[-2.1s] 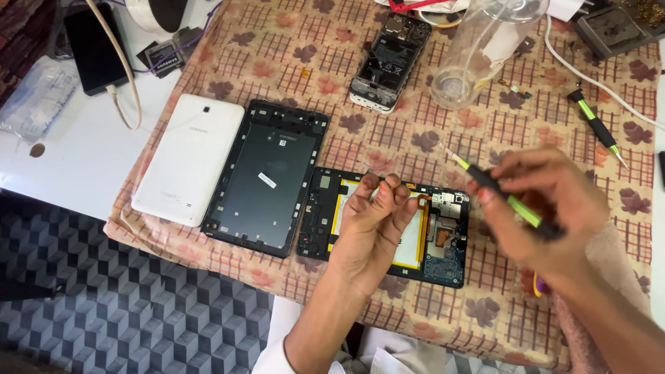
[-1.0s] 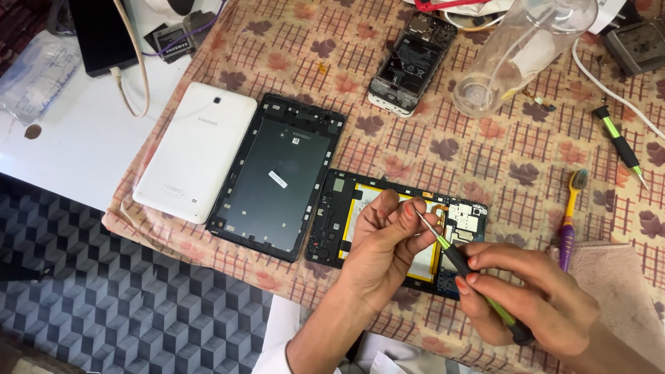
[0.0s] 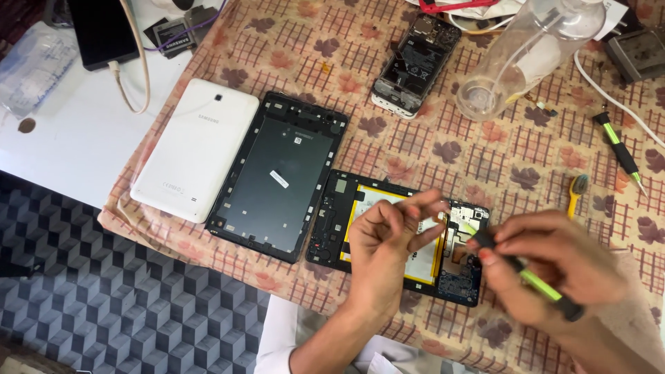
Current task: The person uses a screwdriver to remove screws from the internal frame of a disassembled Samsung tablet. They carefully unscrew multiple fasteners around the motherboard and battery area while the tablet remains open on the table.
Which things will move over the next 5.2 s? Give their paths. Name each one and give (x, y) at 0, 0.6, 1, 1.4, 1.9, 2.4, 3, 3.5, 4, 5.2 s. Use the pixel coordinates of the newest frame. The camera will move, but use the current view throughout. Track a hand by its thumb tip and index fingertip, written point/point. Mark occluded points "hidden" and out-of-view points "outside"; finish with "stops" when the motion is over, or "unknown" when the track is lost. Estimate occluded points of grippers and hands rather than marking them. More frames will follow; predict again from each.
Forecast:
green and black precision screwdriver: (514, 265) (562, 214) (548, 214) (544, 213) (541, 212) (554, 214) stops
left hand: (413, 208)/(405, 231) (400, 208)/(399, 205) (401, 210)/(403, 208) (403, 212)/(403, 209) (440, 238)/(434, 202) (461, 250)/(443, 194) (462, 249)/(454, 203) stops
right hand: (486, 250)/(504, 239) (536, 202)/(550, 206) (524, 206)/(536, 207) (524, 207)/(532, 205) (519, 207)/(528, 204) (530, 205)/(539, 207) (528, 200)/(539, 199) stops

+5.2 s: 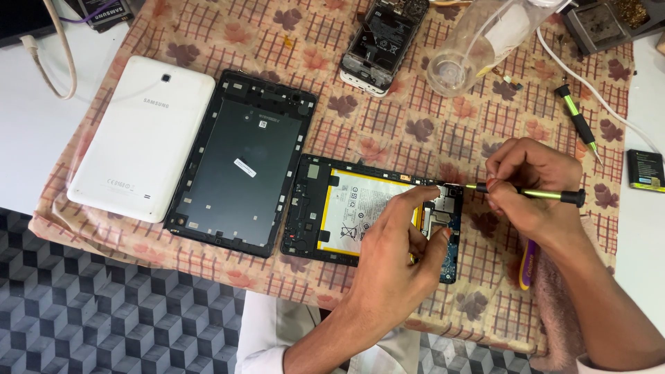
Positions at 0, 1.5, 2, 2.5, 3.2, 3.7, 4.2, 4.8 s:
green and black precision screwdriver: (516, 191) (533, 200) (529, 212) (517, 170) (519, 179) (524, 183) (504, 156) (496, 156)
left hand: (443, 236)/(434, 190) (442, 232)/(426, 186) (447, 230)/(443, 218) (449, 236)/(445, 225) (450, 239)/(449, 229) (459, 244)/(432, 199) (451, 239)/(427, 191) (448, 241)/(429, 193)
right hand: (494, 184)/(505, 182) (506, 202)/(519, 197) (510, 216)/(514, 209) (515, 188)/(563, 112) (502, 201)/(562, 126) (493, 203)/(575, 139) (485, 178)/(547, 127) (478, 178)/(536, 127)

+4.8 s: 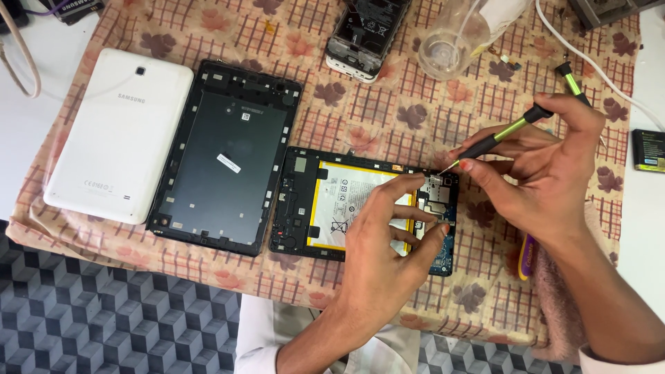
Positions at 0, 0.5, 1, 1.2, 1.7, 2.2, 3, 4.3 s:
green and black precision screwdriver: (494, 138) (492, 138) (491, 145) (490, 143) (487, 142) (482, 133) (467, 153) (478, 145)
left hand: (441, 231)/(421, 180) (442, 232)/(423, 182) (443, 233)/(426, 184) (443, 235)/(426, 187) (447, 237)/(433, 188) (447, 238)/(431, 187) (448, 241)/(434, 190) (415, 223)/(410, 181)
right hand: (474, 162)/(537, 105) (473, 162)/(533, 103) (474, 161)/(533, 116) (467, 162)/(530, 112) (466, 165)/(514, 115) (458, 156)/(509, 106) (451, 171)/(484, 123) (455, 167)/(495, 118)

